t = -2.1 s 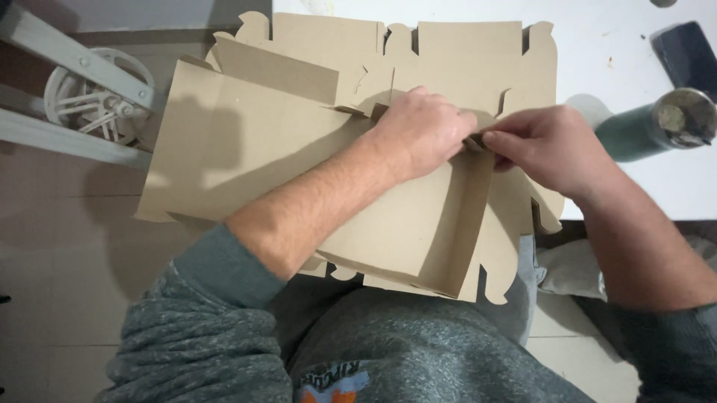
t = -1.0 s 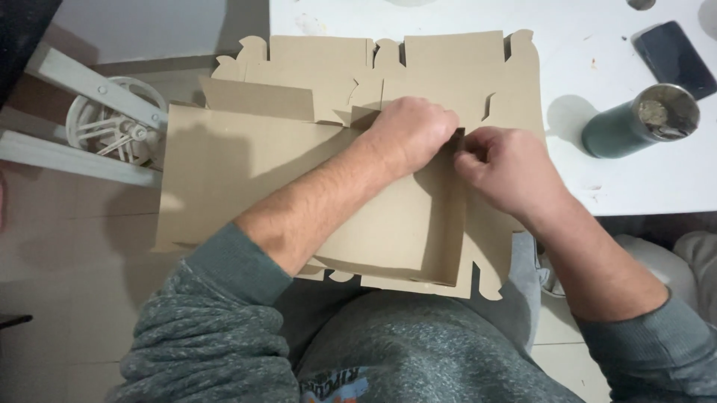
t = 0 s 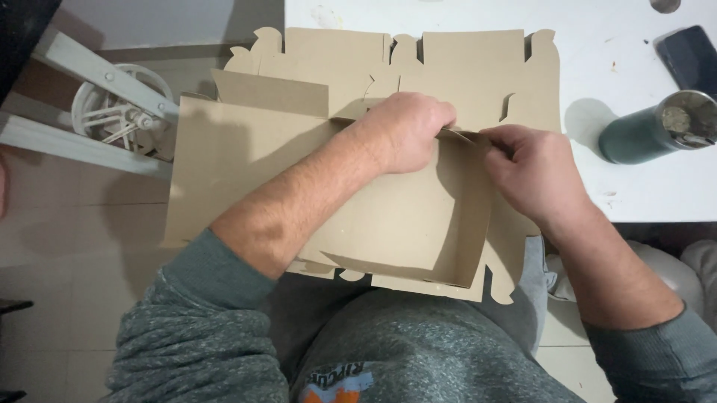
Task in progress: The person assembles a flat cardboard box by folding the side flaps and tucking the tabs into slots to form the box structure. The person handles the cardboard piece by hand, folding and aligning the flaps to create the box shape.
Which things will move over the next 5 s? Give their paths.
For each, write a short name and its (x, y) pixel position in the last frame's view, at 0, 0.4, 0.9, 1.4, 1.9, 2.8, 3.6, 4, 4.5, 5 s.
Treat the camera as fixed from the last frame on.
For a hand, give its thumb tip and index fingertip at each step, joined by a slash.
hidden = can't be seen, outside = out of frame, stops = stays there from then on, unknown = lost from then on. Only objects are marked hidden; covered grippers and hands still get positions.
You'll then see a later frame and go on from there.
brown cardboard box: (327, 181) (325, 179) (324, 188) (326, 187) (322, 187) (374, 169) (367, 133) (470, 119) (467, 124) (442, 113)
left hand: (421, 136)/(443, 131) (451, 127)/(447, 125) (459, 136)/(453, 140) (461, 138)/(454, 146) (459, 134)/(456, 136) (326, 180)/(342, 172) (257, 161)/(250, 133) (394, 221)/(395, 211) (411, 173)/(400, 178) (418, 191)/(418, 196)
right hand: (492, 153)/(483, 135) (478, 153)/(479, 134) (482, 170)/(473, 150) (468, 165)/(472, 140) (458, 173)/(466, 140) (447, 248)/(439, 222) (441, 193)/(448, 160) (505, 207)/(528, 148) (463, 233)/(472, 203) (469, 193)/(478, 168)

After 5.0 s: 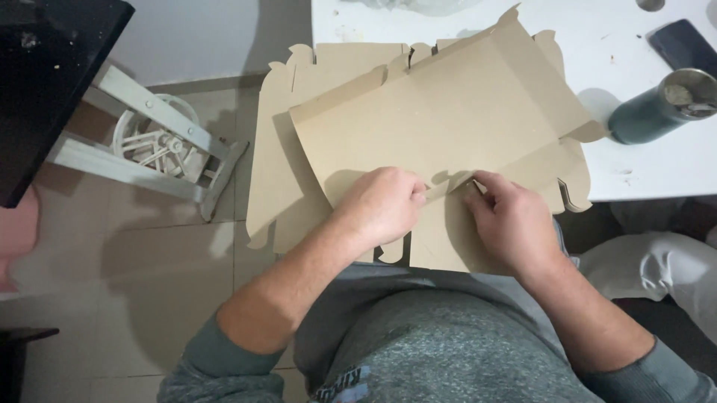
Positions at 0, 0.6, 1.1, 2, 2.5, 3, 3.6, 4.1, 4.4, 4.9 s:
brown cardboard box: (443, 123) (423, 124) (421, 111) (441, 148) (437, 159) (434, 160) (442, 160) (450, 164) (446, 158) (446, 159)
left hand: (423, 197)/(423, 202) (415, 202)/(414, 206) (386, 214)/(389, 211) (340, 114)/(340, 106) (348, 114)/(356, 113) (351, 110)/(356, 108) (325, 130)/(333, 133) (334, 130)/(338, 137) (339, 133)/(345, 135) (341, 132)/(347, 134)
right hand: (471, 199)/(479, 174) (462, 189)/(459, 190) (441, 187)/(448, 194) (428, 92)/(425, 66) (412, 90)/(407, 81) (404, 84)/(410, 84) (409, 98)/(409, 96) (413, 90)/(413, 93) (408, 96)/(402, 96) (405, 97)/(398, 99)

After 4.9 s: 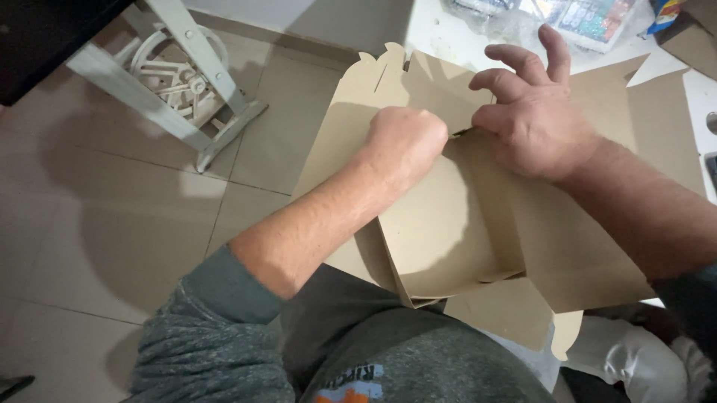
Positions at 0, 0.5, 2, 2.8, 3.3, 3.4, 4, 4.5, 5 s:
brown cardboard box: (513, 201) (510, 200) (524, 144) (509, 195) (426, 194) (424, 184) (416, 183) (413, 179) (411, 178)
left hand: (416, 142)/(420, 145) (416, 149)/(406, 155) (413, 144)/(431, 148) (601, 226)/(632, 244) (517, 181)/(526, 184) (521, 178)/(529, 183) (501, 181)/(511, 186) (497, 175)/(509, 182) (499, 171)/(506, 181)
right hand: (494, 130)/(487, 129) (474, 135)/(470, 135) (561, 239)/(554, 226) (554, 283)/(567, 274) (534, 224)/(538, 220) (536, 222)/(538, 218) (542, 217)/(542, 215) (537, 210)/(536, 211) (532, 205)/(530, 202)

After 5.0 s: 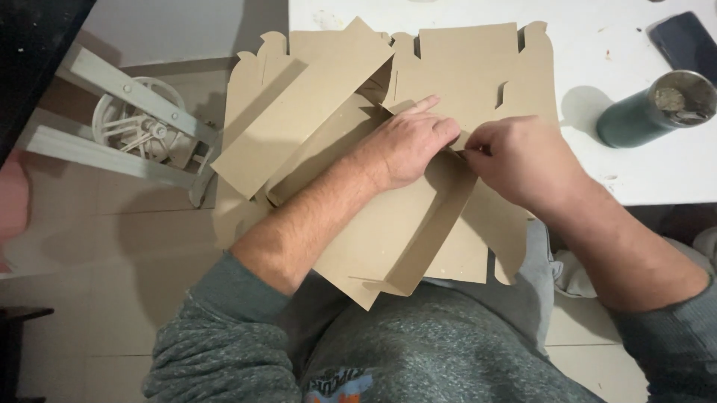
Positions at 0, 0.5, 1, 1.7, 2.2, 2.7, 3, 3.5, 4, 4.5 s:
brown cardboard box: (347, 168) (346, 166) (349, 170) (391, 157) (390, 152) (396, 141) (389, 137) (383, 127) (373, 121) (380, 108)
left hand: (434, 129)/(446, 136) (430, 124)/(443, 138) (411, 142)/(443, 128) (401, 237)/(402, 239) (412, 230)/(409, 238) (406, 226)/(416, 230) (405, 240)/(406, 229) (315, 171)/(191, 104) (333, 208)/(277, 132) (333, 154)/(277, 88)
right hand: (476, 154)/(475, 151) (466, 154)/(472, 148) (467, 228)/(474, 205) (447, 280)/(449, 273) (451, 250)/(458, 249) (455, 242)/(463, 232) (438, 263)/(461, 215) (467, 201)/(490, 157) (453, 202)/(461, 157) (451, 195)/(463, 136)

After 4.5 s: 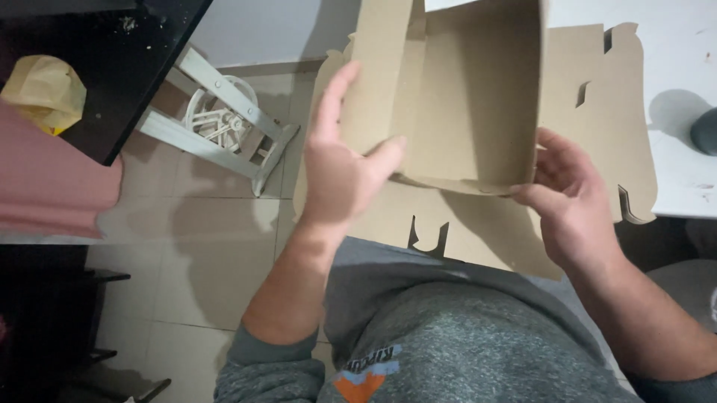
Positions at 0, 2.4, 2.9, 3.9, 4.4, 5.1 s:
flat die-cut cardboard sheet: (476, 213) (476, 213) (457, 138) (449, 168) (473, 114) (483, 122)
left hand: (398, 135)/(354, 69) (378, 247)/(352, 211) (383, 234)/(390, 210) (342, 264)/(371, 217) (440, 233)/(440, 212) (412, 204)/(382, 157)
right hand: (508, 189)/(524, 132) outside (509, 295)/(519, 266) (562, 138)/(555, 125) (497, 265)/(507, 196) (510, 233)/(548, 200)

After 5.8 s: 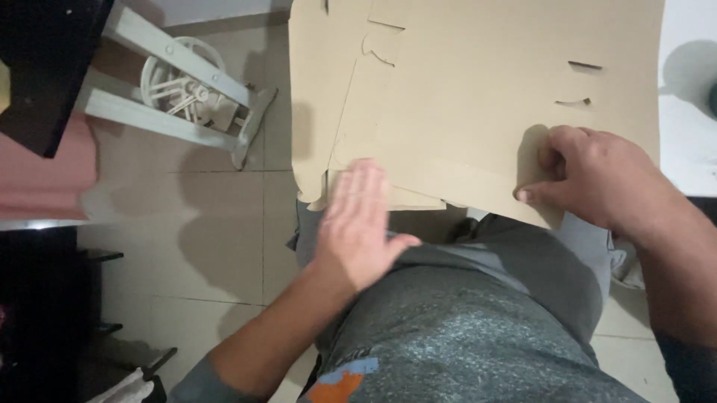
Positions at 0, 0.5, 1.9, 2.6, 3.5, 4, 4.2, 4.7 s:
flat die-cut cardboard sheet: (476, 84) (473, 72) (494, 61) (485, 64) (490, 49) (490, 72) (514, 41) outside
green mate cup: (713, 98) (713, 98) outside (660, 324) outside outside stops
left hand: (415, 243)/(377, 172) (438, 247)/(424, 161) (435, 195)/(438, 188) (414, 189)/(422, 175) (410, 188)/(418, 175) (417, 186)/(420, 173) (474, 70)/(455, 85) outside
right hand: (523, 201)/(559, 177) (532, 169)/(544, 156) (662, 198)/outside (657, 330)/(632, 290) outside (657, 171)/(700, 125) (614, 116)/(690, 7) unknown

